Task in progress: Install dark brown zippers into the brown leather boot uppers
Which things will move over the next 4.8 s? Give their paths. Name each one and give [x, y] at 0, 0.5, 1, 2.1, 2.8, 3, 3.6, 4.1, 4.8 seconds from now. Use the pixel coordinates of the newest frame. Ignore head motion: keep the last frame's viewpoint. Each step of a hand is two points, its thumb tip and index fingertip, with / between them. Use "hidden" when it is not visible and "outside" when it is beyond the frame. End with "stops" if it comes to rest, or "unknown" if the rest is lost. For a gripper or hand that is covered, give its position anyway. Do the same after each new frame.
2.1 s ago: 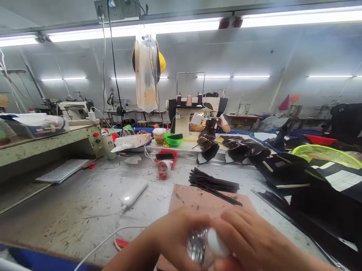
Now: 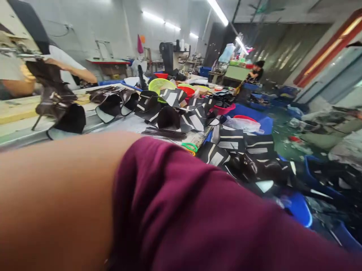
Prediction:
dark brown zipper: [92, 178] [92, 178] [103, 171] [121, 217] [126, 213] [126, 217] stops
brown leather boot upper: [257, 166] [257, 166] [257, 166] [257, 166] [257, 166] [257, 166] [252, 157] [272, 185] hidden

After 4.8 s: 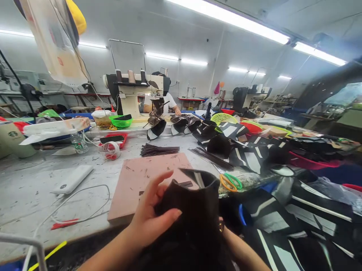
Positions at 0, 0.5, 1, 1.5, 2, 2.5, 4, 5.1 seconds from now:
dark brown zipper: [184, 184] [184, 184] [184, 184] [184, 184] [184, 184] [184, 184] [162, 190] [166, 189]
brown leather boot upper: [189, 218] [175, 250] [182, 240] [168, 228] [153, 223] [154, 201] [161, 200] [170, 196]
left hand: [178, 210]/[170, 172] [150, 241]/[153, 236] unknown
right hand: [215, 213]/[196, 225] [197, 250]/[197, 250] [195, 257]/[191, 268] [186, 218]/[185, 206] [162, 213]/[165, 217] [159, 199]/[164, 203] [167, 194]/[172, 196] [183, 184]/[185, 182]

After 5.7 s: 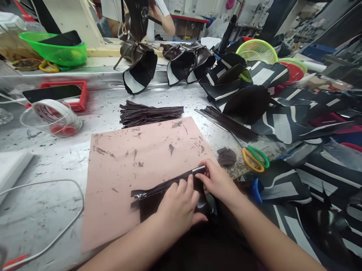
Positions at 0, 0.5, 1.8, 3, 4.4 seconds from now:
dark brown zipper: [169, 186] [166, 187] [160, 187] [167, 185] [187, 235]
brown leather boot upper: [178, 205] [186, 209] [181, 206] [192, 199] outside
yellow-handled scissors: [249, 156] [249, 156] [218, 207] [248, 160] [252, 167]
left hand: [206, 220]/[191, 193] [201, 192]/[200, 173] [199, 196]/[195, 177] [192, 178]/[192, 174] [216, 234]/[222, 231]
right hand: [198, 174]/[197, 169] [207, 184]/[197, 180] [206, 202]/[201, 197] [251, 162]/[253, 152] [233, 232]/[223, 233]

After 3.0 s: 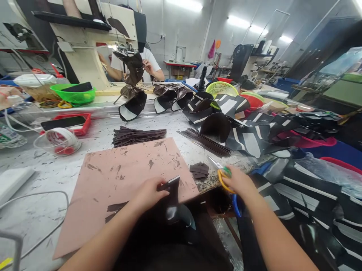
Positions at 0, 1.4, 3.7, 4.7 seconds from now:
dark brown zipper: [144, 197] [150, 228] [154, 197] [154, 200]
brown leather boot upper: [164, 211] outside [148, 182] [148, 183]
left hand: [165, 191]/[167, 188] [171, 235]/[177, 233] [132, 219]/[131, 221] [131, 226]/[128, 219]
right hand: [224, 177]/[226, 168] [180, 229]/[172, 230] [168, 195]/[172, 186] [130, 216]/[133, 226]

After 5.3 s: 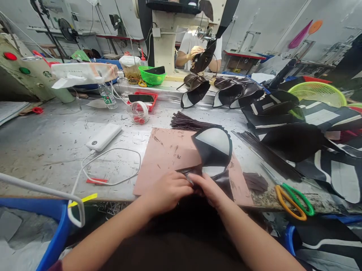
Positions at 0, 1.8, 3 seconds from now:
dark brown zipper: [195, 172] [193, 170] [194, 185]
brown leather boot upper: [209, 164] [207, 189] [205, 184]
left hand: [185, 191]/[195, 195] [177, 208]/[183, 199] [190, 211]/[198, 191]

